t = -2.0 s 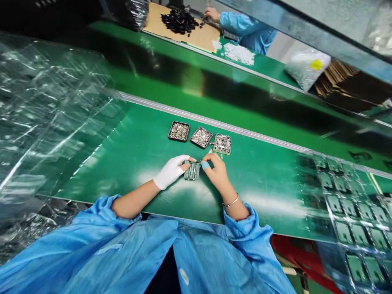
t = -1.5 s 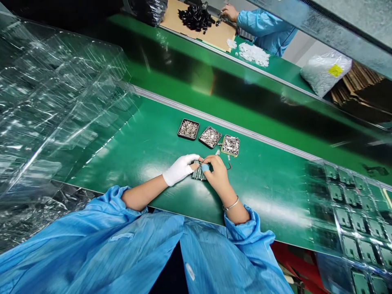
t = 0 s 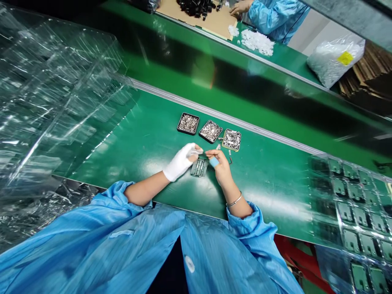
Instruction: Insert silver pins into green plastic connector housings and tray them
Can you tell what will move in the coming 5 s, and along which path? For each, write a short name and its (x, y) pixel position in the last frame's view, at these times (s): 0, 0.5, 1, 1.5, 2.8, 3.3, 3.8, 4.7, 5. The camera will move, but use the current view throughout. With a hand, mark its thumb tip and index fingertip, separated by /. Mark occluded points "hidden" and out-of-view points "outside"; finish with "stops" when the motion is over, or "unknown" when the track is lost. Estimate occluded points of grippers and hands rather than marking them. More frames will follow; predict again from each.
green plastic connector housing: (198, 167) (199, 167) (199, 168) (233, 106) (240, 104) stops
green plastic connector housing: hidden hidden hidden hidden hidden hidden (181, 177) (193, 167) (193, 167)
left hand: (198, 154)/(198, 149) (182, 157)/(183, 158) (183, 157)/(184, 159) (187, 165)/(190, 167) unknown
right hand: (211, 156)/(210, 153) (201, 181)/(198, 177) (205, 176)/(209, 155) (241, 98)/(238, 107) (199, 158)/(198, 156) (200, 156)/(197, 157) (179, 189)/(181, 158) (193, 168)/(193, 151) (196, 165)/(195, 150)

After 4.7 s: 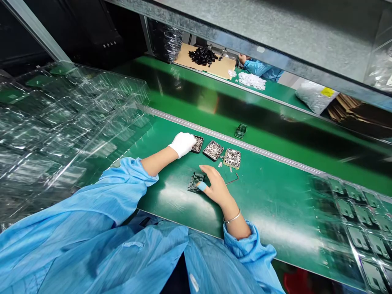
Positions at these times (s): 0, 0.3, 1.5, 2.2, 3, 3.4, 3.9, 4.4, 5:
left hand: (192, 144)/(192, 146) (192, 138)/(191, 142) (196, 189)/(198, 172) (197, 187)/(198, 173) (195, 178)/(200, 174) (198, 184)/(199, 172) (190, 176)/(192, 166) (194, 179)/(196, 171) (194, 179)/(197, 173)
right hand: (196, 183)/(197, 167) (199, 180)/(199, 166) (211, 174)/(210, 176) (202, 181)/(200, 181) (202, 180)/(201, 180) (204, 177)/(203, 175) (219, 154)/(214, 153) (234, 160)/(230, 159) (225, 155)/(222, 153)

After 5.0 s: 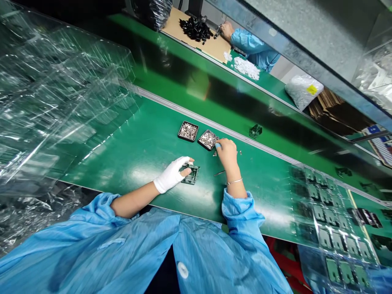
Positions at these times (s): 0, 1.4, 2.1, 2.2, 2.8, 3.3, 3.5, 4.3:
green plastic connector housing: (190, 174) (189, 176) (190, 173) (190, 174) (185, 180) (188, 174) stops
thin dark L-shaped metal tool: (221, 172) (221, 172) (221, 172) (221, 172) (221, 172) (221, 172) (227, 170) (199, 175)
left hand: (192, 168)/(193, 162) (192, 164)/(190, 168) (190, 178)/(193, 165) (189, 177)/(194, 165) (186, 172)/(186, 172) (190, 166)/(191, 160) (186, 181)/(189, 163) (184, 183)/(186, 166)
right hand: (221, 145)/(217, 142) (195, 169)/(193, 169) (200, 171)/(198, 173) (200, 172)/(197, 173) (196, 175)/(191, 173) (201, 173)/(196, 171) (215, 174)/(210, 172) (203, 180)/(196, 177)

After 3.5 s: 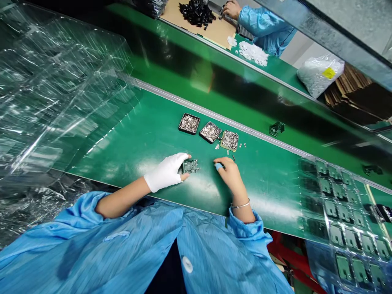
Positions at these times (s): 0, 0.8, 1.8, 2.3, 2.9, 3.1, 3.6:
green plastic connector housing: (190, 166) (186, 162) (194, 157) (195, 165) (193, 169) (188, 166) (185, 162)
thin dark L-shaped metal tool: (228, 162) (201, 170) (221, 166) stops
left hand: (187, 174)/(190, 156) (185, 176)/(187, 159) (189, 178)/(187, 152) (188, 171)/(190, 154) (195, 163)/(193, 165) (191, 157)/(190, 159) (189, 158)/(193, 156)
right hand: (217, 167)/(212, 165) (205, 173)/(198, 170) (195, 169)/(194, 168) (233, 155)/(228, 151) (200, 161)/(196, 157) (199, 160)/(195, 159) (198, 162)/(194, 160)

